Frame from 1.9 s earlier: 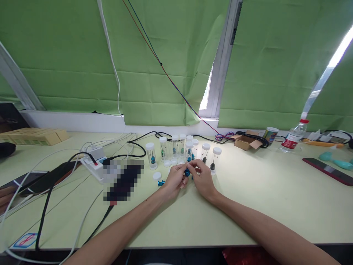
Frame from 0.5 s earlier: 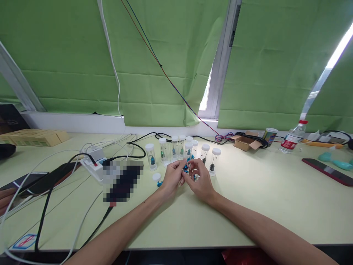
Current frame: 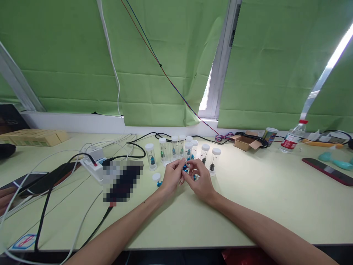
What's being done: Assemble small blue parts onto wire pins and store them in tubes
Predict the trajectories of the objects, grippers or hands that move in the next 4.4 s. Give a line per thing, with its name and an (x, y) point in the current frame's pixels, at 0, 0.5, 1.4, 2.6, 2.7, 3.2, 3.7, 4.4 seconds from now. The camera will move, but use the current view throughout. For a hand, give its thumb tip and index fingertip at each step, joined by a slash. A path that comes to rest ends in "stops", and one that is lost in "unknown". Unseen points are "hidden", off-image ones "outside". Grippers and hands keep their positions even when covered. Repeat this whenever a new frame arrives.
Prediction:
small blue metal assembly: (185, 169) (185, 169) (178, 163) (176, 162) (176, 163) (176, 162) (185, 170) (187, 173)
left hand: (187, 158)/(186, 169) (187, 158)/(187, 169) (177, 153)/(178, 163) (175, 151)/(177, 161) (176, 151)/(177, 161) (177, 152)/(177, 162) (187, 159)/(185, 171) (189, 161)/(188, 173)
right hand: (185, 172)/(187, 164) (186, 172)/(186, 165) (183, 174)/(182, 174) (172, 208)/(161, 198) (173, 204)/(163, 196) (187, 175)/(179, 177) (192, 163)/(192, 169) (191, 162)/(193, 173)

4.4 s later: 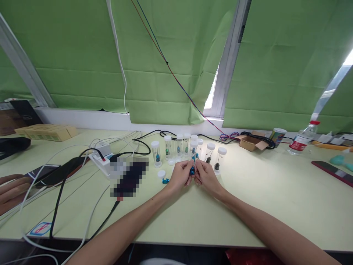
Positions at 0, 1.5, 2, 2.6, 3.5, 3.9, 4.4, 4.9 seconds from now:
small blue metal assembly: (192, 171) (193, 172) (194, 173) (193, 174) (190, 169) (184, 163) (181, 161) (178, 159)
left hand: (194, 159)/(193, 171) (195, 160)/(194, 172) (195, 161)/(193, 173) (195, 161)/(194, 174) (190, 156)/(191, 168) (186, 152)/(186, 162) (185, 150)/(183, 160) (183, 149)/(181, 158)
right hand: (196, 160)/(198, 172) (196, 159)/(199, 171) (193, 162)/(198, 173) (192, 163)/(199, 174) (196, 162)/(198, 171) (190, 170)/(188, 172) (182, 184)/(176, 179) (174, 192)/(168, 188)

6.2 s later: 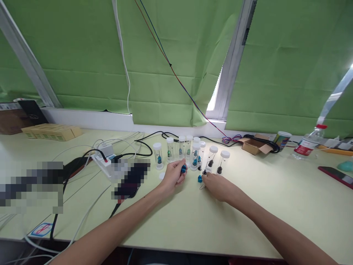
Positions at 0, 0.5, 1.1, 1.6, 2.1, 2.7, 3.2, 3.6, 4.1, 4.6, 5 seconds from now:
thin silver metal pin: (203, 186) (202, 184) (195, 165) (185, 165) stops
left hand: (186, 159)/(185, 170) (185, 163)/(184, 173) (185, 163)/(183, 174) (186, 164)/(184, 175) (187, 165)/(184, 177) (187, 165)/(184, 176) (188, 166)/(184, 177) (187, 165)/(184, 176) stops
right hand: (217, 188)/(207, 185) (213, 185)/(206, 187) (203, 170)/(196, 171) (189, 161)/(185, 160) (189, 163)/(185, 163) stops

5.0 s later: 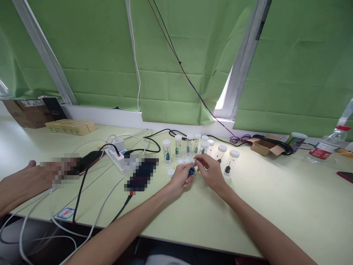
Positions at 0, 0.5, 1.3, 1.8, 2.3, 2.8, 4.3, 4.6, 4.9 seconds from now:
small blue metal assembly: (191, 172) (191, 171) (192, 171) (192, 170) (192, 170) (190, 168) (193, 161) stops
left hand: (196, 161)/(194, 171) (196, 161)/(194, 171) (195, 160)/(193, 171) (193, 158)/(191, 170) (193, 158)/(191, 169) (191, 157)/(190, 169) (196, 161)/(197, 160) stops
right hand: (197, 161)/(194, 160) (197, 161)/(194, 160) (197, 161)/(194, 161) (198, 161)/(194, 161) (198, 162)/(193, 162) (198, 163)/(193, 163) (204, 162)/(205, 168) stops

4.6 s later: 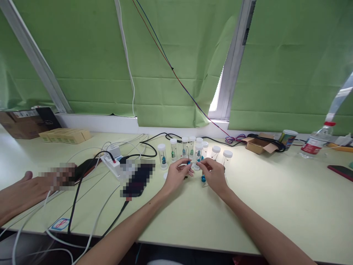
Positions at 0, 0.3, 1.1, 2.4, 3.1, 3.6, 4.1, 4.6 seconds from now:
right hand: (199, 162)/(201, 169) (197, 162)/(202, 170) (199, 163)/(203, 169) (199, 160)/(202, 169) (199, 161)/(200, 166) (197, 163)/(196, 162) (200, 159)/(201, 168) (199, 159)/(201, 166)

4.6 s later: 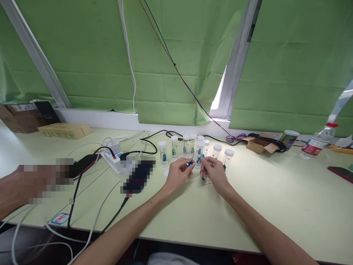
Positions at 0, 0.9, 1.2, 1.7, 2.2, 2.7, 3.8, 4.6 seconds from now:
right hand: (201, 157)/(202, 164) (201, 158)/(201, 162) (200, 158)/(203, 166) (199, 160)/(202, 168) (200, 158)/(200, 163) (200, 159)/(199, 164) (200, 159)/(201, 157) (200, 158)/(203, 167)

